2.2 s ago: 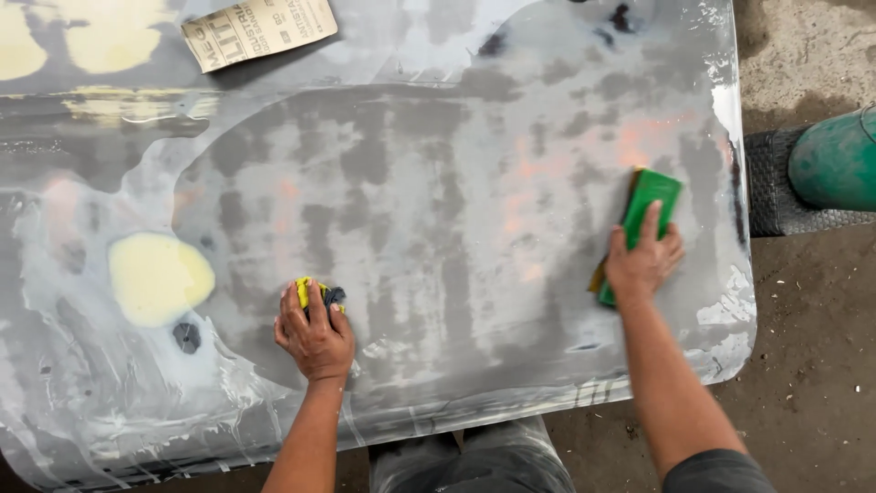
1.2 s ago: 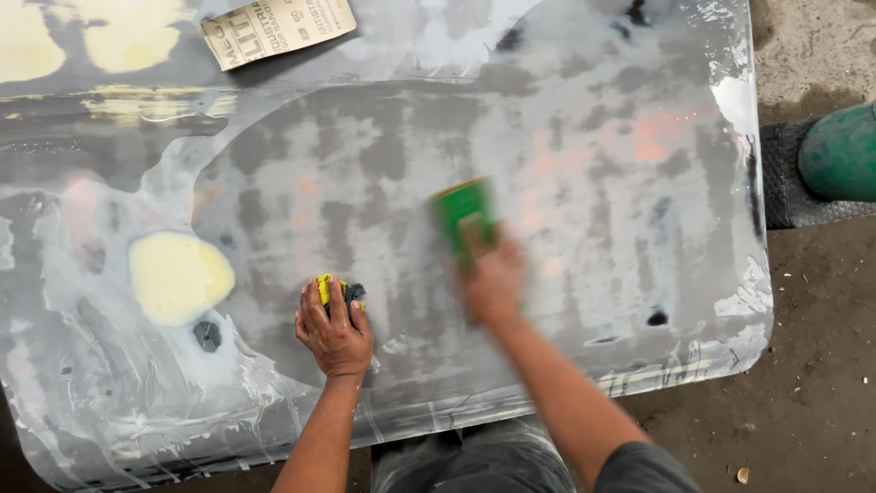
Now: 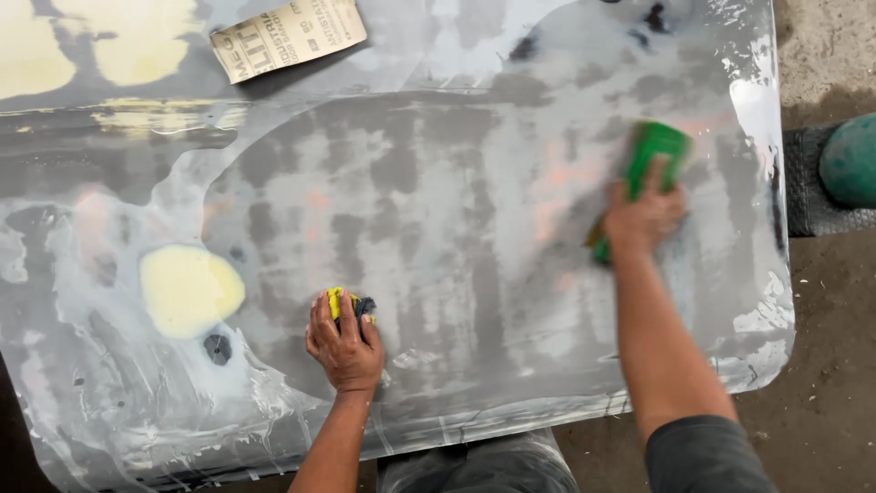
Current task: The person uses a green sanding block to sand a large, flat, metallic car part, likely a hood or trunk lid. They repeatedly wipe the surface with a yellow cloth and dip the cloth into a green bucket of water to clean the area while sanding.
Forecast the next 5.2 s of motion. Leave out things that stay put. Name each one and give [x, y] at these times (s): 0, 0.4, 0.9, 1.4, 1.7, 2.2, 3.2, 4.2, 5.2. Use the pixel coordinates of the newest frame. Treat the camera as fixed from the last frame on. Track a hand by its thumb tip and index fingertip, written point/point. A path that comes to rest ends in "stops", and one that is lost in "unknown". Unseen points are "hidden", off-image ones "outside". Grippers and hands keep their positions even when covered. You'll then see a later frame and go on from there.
green sanding block with sandpaper: [642, 192] [432, 179] [664, 212] [451, 324] [644, 278] [520, 334] [793, 371] [802, 320] outside
yellow and dark gray cloth: [348, 307] [343, 306] [343, 311] [384, 324] [403, 337] [425, 339] [731, 325] [726, 323] outside
left hand: [366, 318]/[344, 291] [362, 317]/[341, 292] [362, 323]/[339, 296] [401, 342]/[388, 310] [416, 358]/[409, 325] [433, 357]/[422, 324] [737, 347]/[743, 314] [730, 333]/[733, 310] outside
right hand: [616, 184]/[658, 158] [413, 195]/[414, 145] [643, 204]/[689, 180] [436, 340]/[429, 297] [607, 274]/[645, 243] [506, 355]/[507, 313] [777, 366]/[807, 335] [810, 306]/[789, 282] outside

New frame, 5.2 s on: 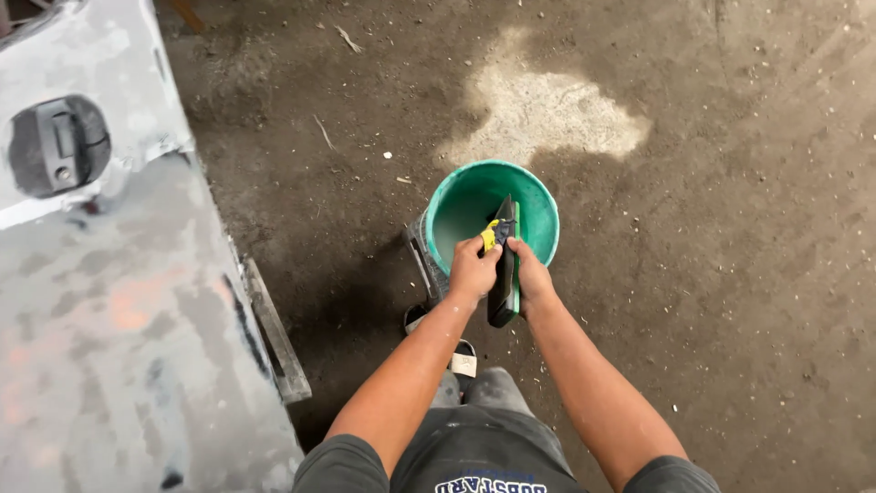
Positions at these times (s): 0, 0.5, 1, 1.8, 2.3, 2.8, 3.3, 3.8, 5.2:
green sanding block with sandpaper: [505, 262] [484, 219] [459, 253] [470, 231] [472, 228] [467, 232] [455, 252] [491, 230] [108, 298]
yellow and dark gray cloth: [493, 236] [461, 208] [453, 204] [439, 199] [457, 210] [479, 224] [485, 216] [451, 226] outside
left hand: [498, 253]/[487, 242] [465, 212]/[458, 212] [438, 251]/[433, 255] [448, 199]/[432, 189] [462, 220]/[458, 216] [481, 212]/[490, 214] [485, 216]/[464, 193] [464, 219]/[453, 229] outside
right hand: [512, 241]/[497, 244] [478, 199]/[482, 198] [453, 230]/[460, 231] [465, 209]/[463, 215] [463, 207]/[468, 211] [462, 217]/[466, 221] [450, 235]/[439, 242] [489, 211]/[490, 218] [75, 292]/[82, 275]

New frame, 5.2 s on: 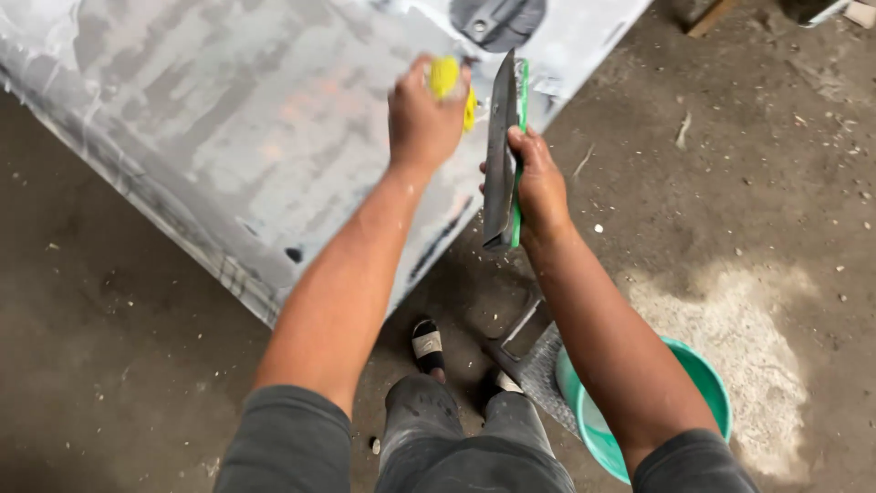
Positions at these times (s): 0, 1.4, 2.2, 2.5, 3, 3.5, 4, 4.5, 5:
green sanding block with sandpaper: [506, 153] [411, 143] [335, 113] [305, 34] [304, 53] outside [211, 35] [303, 111] [230, 4]
yellow and dark gray cloth: [449, 88] [277, 109] [167, 12] outside outside outside outside outside outside
left hand: [470, 67]/[447, 75] [312, 127]/[280, 89] [192, 32]/outside outside outside outside outside outside outside
right hand: [515, 133]/[509, 120] [391, 159]/[417, 116] [318, 122]/[344, 88] [289, 49]/[316, 15] [292, 55]/[322, 36] outside [208, 30]/[230, 25] [302, 98]/[324, 101] [210, 9]/outside

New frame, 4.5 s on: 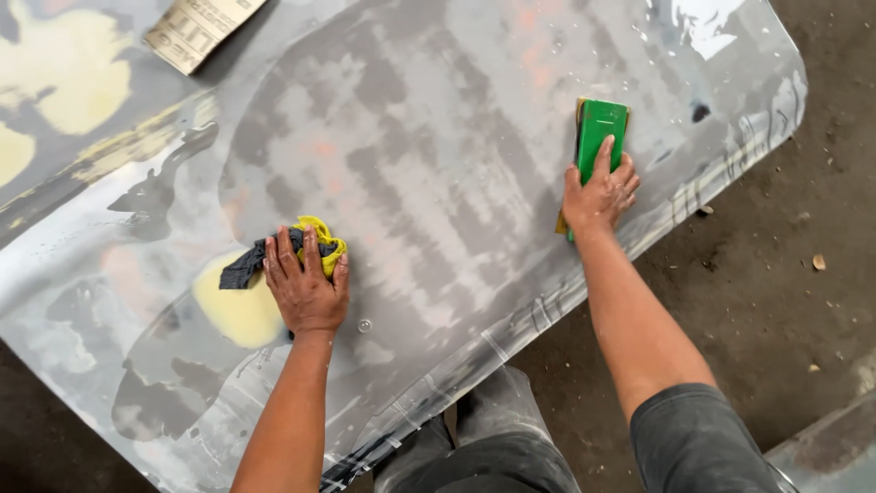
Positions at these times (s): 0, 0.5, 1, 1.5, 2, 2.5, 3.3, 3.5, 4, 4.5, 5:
green sanding block with sandpaper: [595, 167] [431, 223] [325, 234] [468, 103] [460, 98] [261, 182] [264, 199] [390, 105] [230, 200] [557, 98] [387, 206]
yellow and dark gray cloth: [293, 252] [239, 240] [196, 248] [193, 263] [193, 268] [195, 268] [192, 261] stops
left hand: [341, 257]/[308, 228] [281, 243]/[241, 217] [241, 248]/[195, 228] [241, 259]/[192, 240] [243, 263]/[195, 245] [242, 262]/[193, 243] [240, 260]/[194, 241] [241, 258]/[194, 241] [247, 261]/[199, 240] [240, 256]/[194, 239] [239, 251]/[192, 235]
right hand: [561, 172]/[601, 137] [419, 254]/[419, 201] [334, 257]/[306, 223] [446, 116]/[468, 67] [440, 114]/[453, 68] [265, 208]/[240, 154] [268, 231]/[239, 185] [383, 130]/[375, 81] [233, 225]/[199, 183] [536, 102]/[573, 68] [385, 236]/[371, 191]

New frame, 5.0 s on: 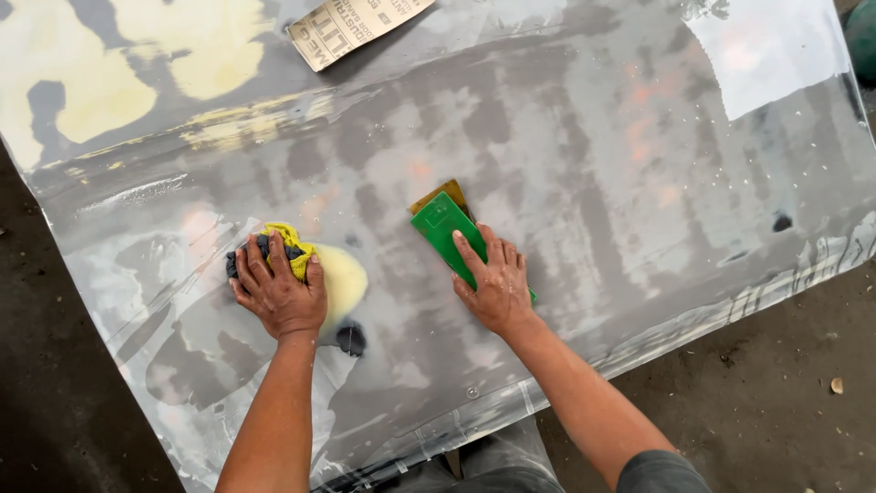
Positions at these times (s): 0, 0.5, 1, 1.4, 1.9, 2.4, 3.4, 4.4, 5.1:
green sanding block with sandpaper: [468, 249] [467, 237] [471, 235] [460, 259] [462, 270] [470, 285] [484, 247] [502, 146] [517, 269]
yellow and dark gray cloth: [271, 255] [269, 255] [269, 257] [277, 257] [368, 287] [368, 287] [307, 269] stops
left hand: [314, 258]/[274, 233] [312, 258]/[271, 232] [311, 260]/[272, 235] [327, 266]/[285, 237] [443, 258]/[445, 248] [453, 280]/[452, 250] [341, 271]/[291, 251] [338, 273]/[296, 250] [347, 275]/[304, 246]
right hand: [458, 277]/[458, 232] [448, 256]/[462, 215] [457, 249]/[491, 197] [451, 274]/[473, 219] [449, 282]/[471, 222] [450, 291]/[461, 241] [468, 270]/[462, 226] [479, 160]/[499, 119] [494, 279]/[521, 242]

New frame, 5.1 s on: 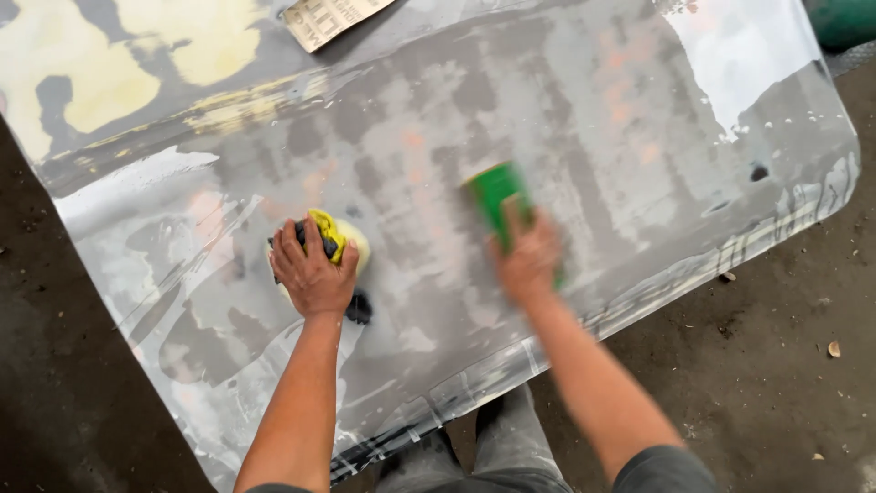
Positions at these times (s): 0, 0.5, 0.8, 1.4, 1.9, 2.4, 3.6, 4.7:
green sanding block with sandpaper: [512, 226] [664, 189] [528, 282] [643, 232] [591, 255] [467, 304] [495, 177] [613, 140]
yellow and dark gray cloth: [315, 240] [353, 283] [357, 288] [358, 288] [354, 291] [349, 292] [390, 216] [383, 221]
left hand: [350, 243]/[307, 216] [387, 286]/[344, 272] [387, 291]/[343, 279] [388, 292]/[342, 278] [386, 293]/[340, 279] [381, 293]/[335, 280] [416, 216]/[382, 191] [411, 222]/[375, 197]
right hand: [491, 239]/[514, 199] [641, 189]/[675, 159] [513, 304]/[516, 261] [616, 231]/[649, 199] [565, 267]/[588, 226] [470, 319]/[463, 278] [480, 197]/[481, 151] [589, 139]/[621, 106]

